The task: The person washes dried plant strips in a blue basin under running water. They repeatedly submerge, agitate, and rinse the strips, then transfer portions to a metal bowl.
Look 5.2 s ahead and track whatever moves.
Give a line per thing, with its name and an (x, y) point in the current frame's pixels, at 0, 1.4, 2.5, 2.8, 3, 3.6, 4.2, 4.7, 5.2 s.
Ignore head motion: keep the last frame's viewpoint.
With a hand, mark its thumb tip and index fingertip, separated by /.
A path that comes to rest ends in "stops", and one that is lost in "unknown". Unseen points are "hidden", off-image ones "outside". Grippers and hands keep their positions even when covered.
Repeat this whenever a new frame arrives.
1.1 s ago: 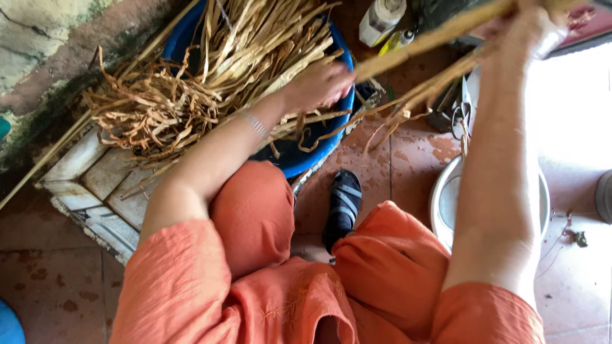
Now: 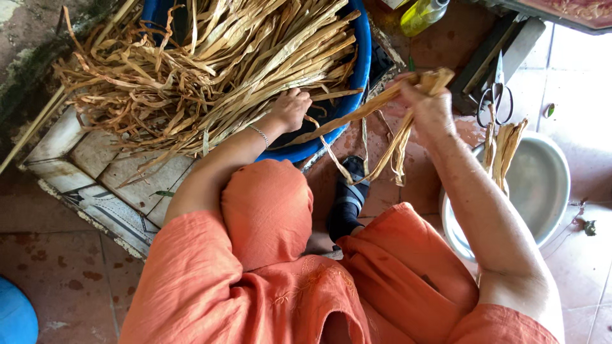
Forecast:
bundle of dried plant strips: (405, 117) (489, 53) (400, 72) (400, 69) (400, 68) (386, 70) (512, 48) (465, 47) (407, 59)
single dried plant strip: hidden hidden (323, 10) (360, 38) (372, 41) (369, 43) (429, 55) hidden hidden
left hand: (300, 114)/(308, 106) (355, 79)/(345, 93) (302, 46)/(302, 52) (328, 61)/(330, 62) (337, 70)/(339, 72) (368, 42)/(374, 52) (321, 89)/(314, 97) (272, 68)/(287, 63) (321, 61)/(327, 46)
right hand: (402, 79)/(399, 77) (567, 2)/outside (410, 15)/(412, 13) (412, 12)/(409, 14) (424, 8)/(413, 9) (388, 11)/(388, 15) outside outside outside

